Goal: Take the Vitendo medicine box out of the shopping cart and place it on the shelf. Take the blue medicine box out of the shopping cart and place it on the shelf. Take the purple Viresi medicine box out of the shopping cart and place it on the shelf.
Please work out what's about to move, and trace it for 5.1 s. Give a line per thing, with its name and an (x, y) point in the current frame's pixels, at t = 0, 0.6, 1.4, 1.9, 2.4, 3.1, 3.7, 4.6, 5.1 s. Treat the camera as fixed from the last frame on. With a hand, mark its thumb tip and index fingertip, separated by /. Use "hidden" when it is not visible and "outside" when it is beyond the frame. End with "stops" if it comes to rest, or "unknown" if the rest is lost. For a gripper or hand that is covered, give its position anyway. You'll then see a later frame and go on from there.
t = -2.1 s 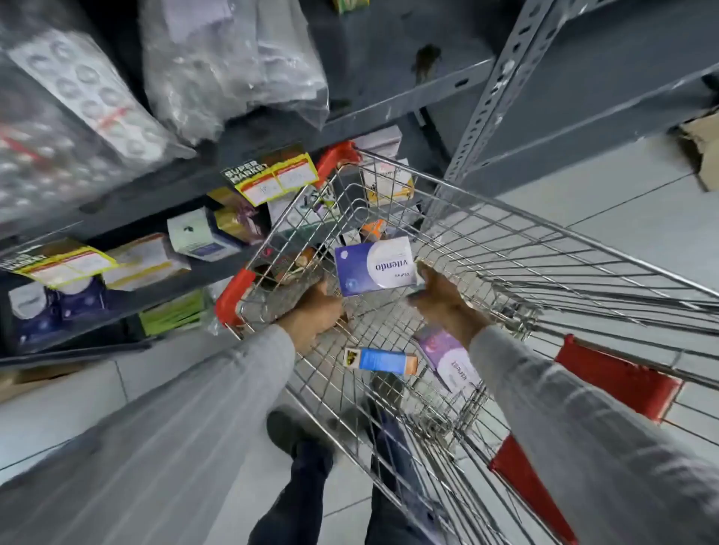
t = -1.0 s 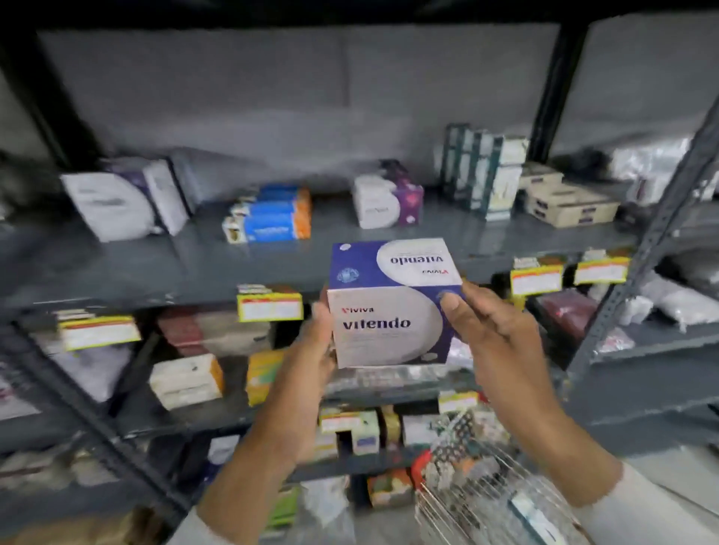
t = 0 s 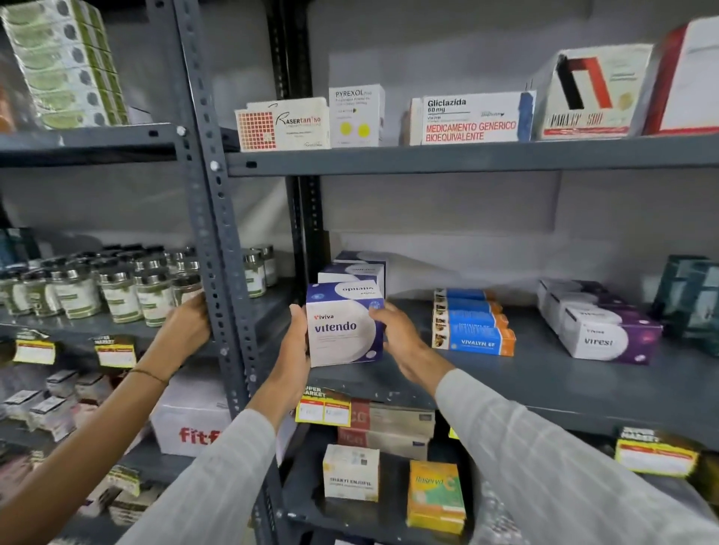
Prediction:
blue and orange Vivalyn box: outside outside outside outside outside (521, 351) (478, 364) hidden hidden
left hand: (297, 303)/(336, 303) (533, 485)/(520, 453) outside outside outside (461, 379)/(431, 351) (458, 386)/(432, 359) outside outside
right hand: (370, 311)/(362, 307) (625, 503)/(612, 480) outside outside outside (566, 368)/(545, 334) (535, 379)/(514, 354) outside outside

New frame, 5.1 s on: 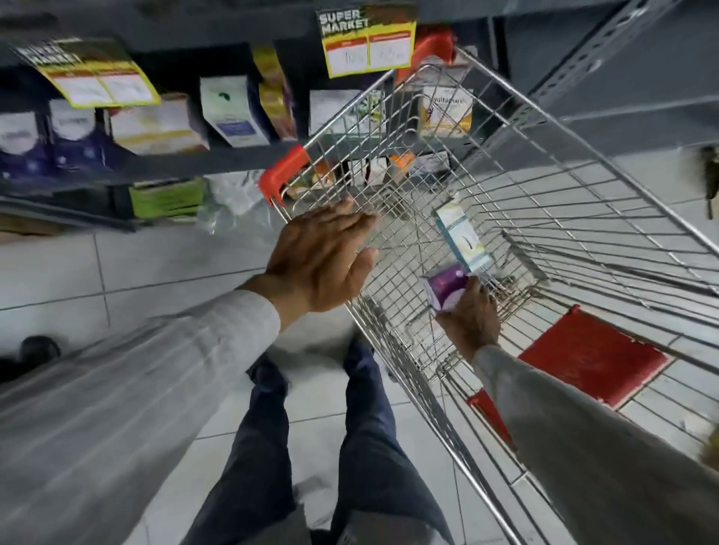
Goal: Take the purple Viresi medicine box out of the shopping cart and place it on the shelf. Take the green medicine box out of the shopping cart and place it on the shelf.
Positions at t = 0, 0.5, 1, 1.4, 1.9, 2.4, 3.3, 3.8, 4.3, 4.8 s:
purple and white Viresi box: (448, 289) (485, 212) hidden hidden hidden hidden hidden hidden hidden hidden
teal green and white box: (463, 236) (463, 236) (463, 236) (463, 236) (463, 236) (463, 236) (455, 227) (550, 8) hidden hidden
left hand: (370, 248)/(366, 214) (372, 155)/(368, 77) unknown
right hand: (438, 317)/(467, 281) (473, 284)/(527, 187) unknown

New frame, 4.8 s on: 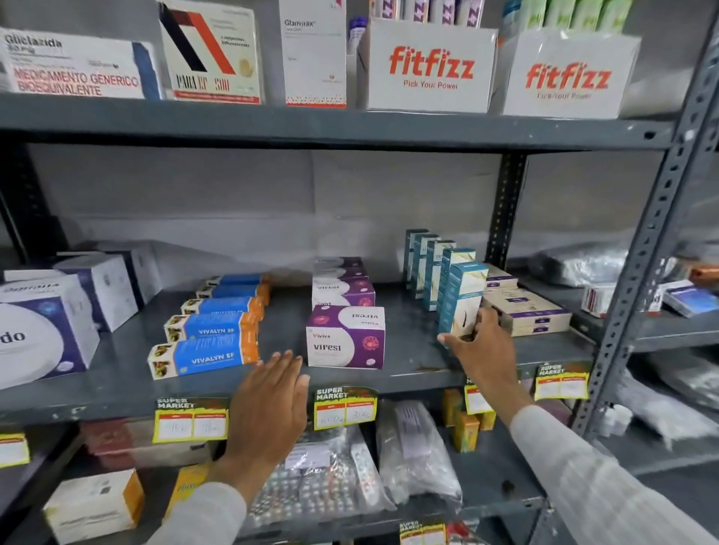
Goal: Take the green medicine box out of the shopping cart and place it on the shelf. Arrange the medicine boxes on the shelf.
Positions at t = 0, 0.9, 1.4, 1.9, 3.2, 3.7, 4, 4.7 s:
left hand: (303, 379)/(295, 366) (304, 378)/(296, 367) (303, 378)/(295, 367) (301, 378)/(293, 362) (117, 386)/(118, 379) (113, 391)/(117, 375) (113, 391)/(118, 375) outside
right hand: (438, 337)/(470, 317) (449, 337)/(479, 327) (465, 324)/(493, 312) (360, 340)/(363, 307) (250, 340)/(247, 322) (209, 350)/(222, 333) (216, 352)/(225, 335) (46, 351)/(78, 308)

